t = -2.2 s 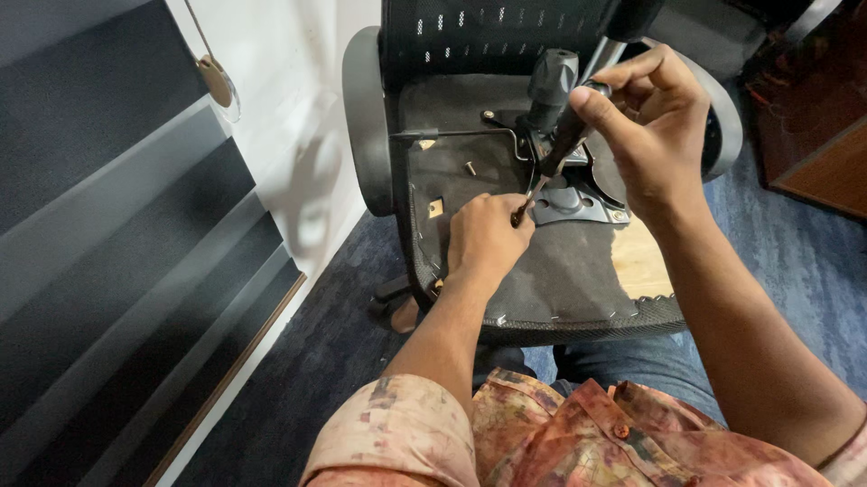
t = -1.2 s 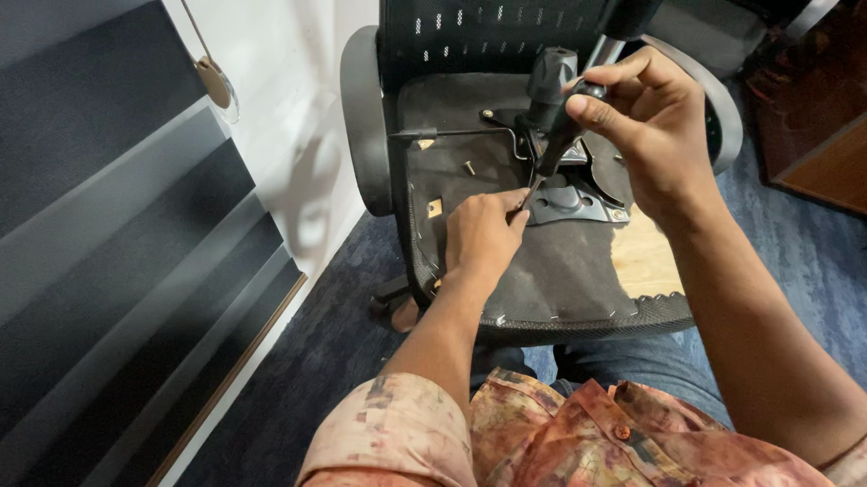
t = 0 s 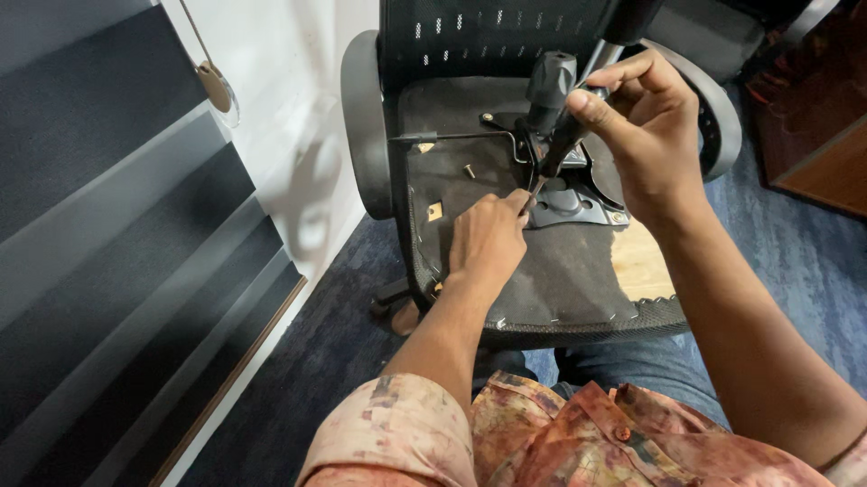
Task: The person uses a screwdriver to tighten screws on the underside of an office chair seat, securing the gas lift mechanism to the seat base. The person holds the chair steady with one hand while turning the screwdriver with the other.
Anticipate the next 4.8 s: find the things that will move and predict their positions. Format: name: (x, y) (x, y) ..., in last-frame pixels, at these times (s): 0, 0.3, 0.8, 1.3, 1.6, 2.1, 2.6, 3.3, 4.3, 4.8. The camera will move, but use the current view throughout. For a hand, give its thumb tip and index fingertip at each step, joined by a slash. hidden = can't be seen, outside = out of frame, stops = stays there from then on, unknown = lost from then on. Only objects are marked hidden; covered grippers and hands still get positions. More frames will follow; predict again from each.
right hand: (578, 98)/(596, 93) (588, 107)/(609, 95) (607, 93)/(628, 93) (608, 95)/(615, 86) (591, 97)/(603, 86) (588, 95)/(608, 89) (594, 90)/(610, 84) (587, 97)/(606, 82) (588, 94)/(599, 88) (580, 88)/(593, 73)

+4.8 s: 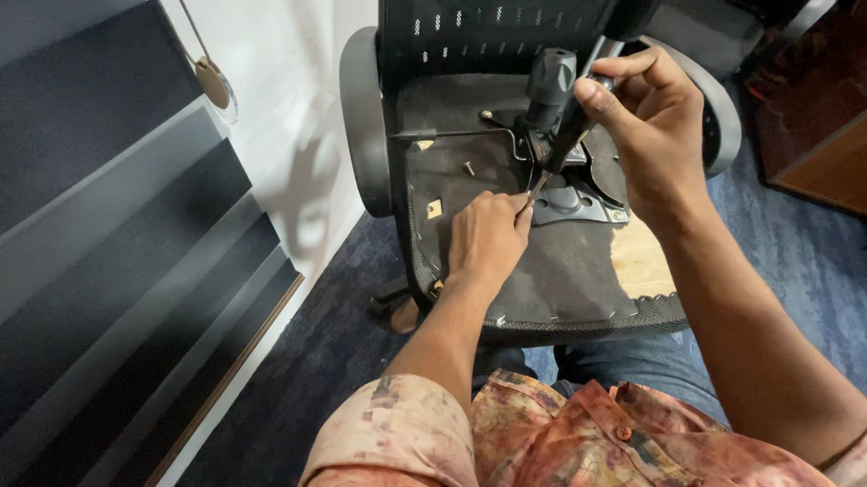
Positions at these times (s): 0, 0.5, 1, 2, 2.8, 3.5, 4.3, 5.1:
right hand: (582, 87)/(595, 72) (589, 84)/(614, 75) (594, 81)/(623, 81) (578, 81)/(607, 74) (609, 83)/(607, 69) (590, 71)/(606, 67) (591, 75)/(616, 53) (605, 74)/(617, 58)

